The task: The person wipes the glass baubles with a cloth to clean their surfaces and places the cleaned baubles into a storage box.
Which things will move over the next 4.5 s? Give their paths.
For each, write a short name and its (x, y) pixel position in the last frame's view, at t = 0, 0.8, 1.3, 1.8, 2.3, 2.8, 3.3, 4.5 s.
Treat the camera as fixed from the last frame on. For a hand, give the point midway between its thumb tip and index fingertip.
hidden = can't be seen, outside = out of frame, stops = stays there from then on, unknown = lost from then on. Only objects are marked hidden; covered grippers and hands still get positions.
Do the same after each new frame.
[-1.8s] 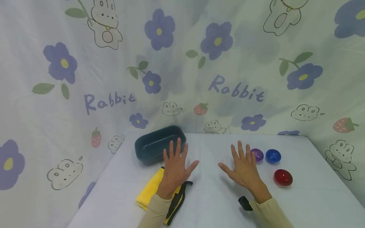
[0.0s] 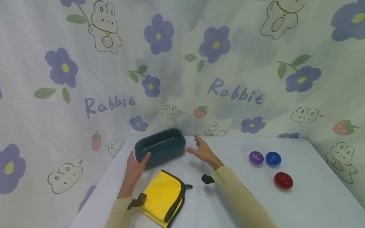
dark teal storage box: (160, 147) (160, 147) (164, 147) (167, 146) (172, 147) (178, 147) (185, 147) (201, 152)
left hand: (132, 154) (138, 156) (143, 156) (146, 156) (151, 157) (157, 156) (163, 157) (177, 159)
right hand: (184, 142) (175, 146) (176, 147) (178, 147) (184, 148) (191, 149) (198, 151) (215, 157)

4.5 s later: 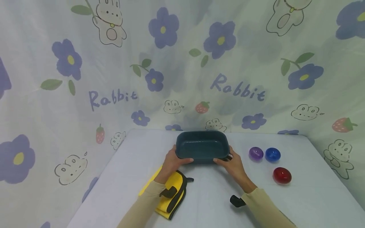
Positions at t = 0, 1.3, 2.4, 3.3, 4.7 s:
dark teal storage box: (202, 147) (209, 149) (214, 151) stops
left hand: (179, 153) (185, 154) (186, 156) (186, 156) (145, 146)
right hand: (216, 152) (222, 157) (263, 158) (280, 174) (279, 175)

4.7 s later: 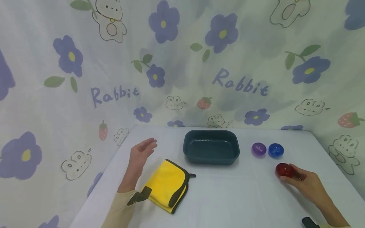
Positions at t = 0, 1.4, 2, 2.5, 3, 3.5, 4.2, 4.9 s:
yellow cloth with dark trim: (168, 185) (171, 186) (173, 180) (179, 171) (195, 161) (203, 159) (206, 158) (206, 163)
red glass bauble: (285, 171) (284, 171) (279, 170) (262, 161) (239, 153) (221, 151) (218, 153) (214, 156)
left hand: (147, 142) (156, 175) (159, 166) (167, 156) (182, 148) (193, 146) (199, 149) (200, 152)
right hand: (282, 171) (280, 171) (276, 170) (258, 160) (235, 153) (216, 152) (212, 154) (210, 156)

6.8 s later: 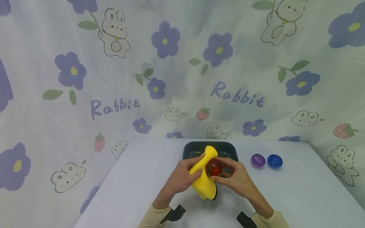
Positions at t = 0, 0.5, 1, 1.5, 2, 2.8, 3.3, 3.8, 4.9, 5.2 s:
red glass bauble: (214, 168) (213, 169) (215, 161) (216, 159) (217, 162) (214, 166) (215, 162) (219, 159) (216, 169) (216, 167)
right hand: (207, 169) (206, 169) (210, 163) (210, 160) (210, 162) (208, 167) (210, 162) (213, 160) (209, 170) (210, 168)

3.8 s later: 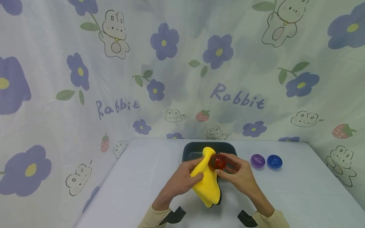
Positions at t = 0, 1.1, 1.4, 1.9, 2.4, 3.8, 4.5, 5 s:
red glass bauble: (218, 162) (215, 172) (215, 170) (217, 164) (220, 164) (214, 168) (218, 164) (219, 165)
right hand: (212, 163) (208, 173) (209, 171) (212, 165) (214, 164) (209, 169) (213, 164) (213, 166)

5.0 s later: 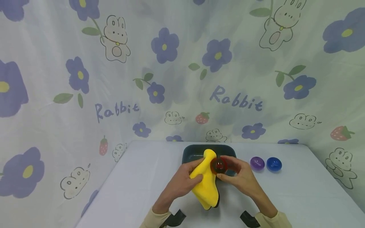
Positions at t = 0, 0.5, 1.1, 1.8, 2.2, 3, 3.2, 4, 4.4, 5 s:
red glass bauble: (219, 166) (215, 173) (214, 171) (215, 166) (217, 166) (213, 171) (213, 172) (215, 166) (217, 166) (216, 170)
right hand: (213, 167) (209, 173) (208, 172) (211, 169) (212, 166) (207, 173) (207, 172) (211, 168) (212, 167) (210, 172)

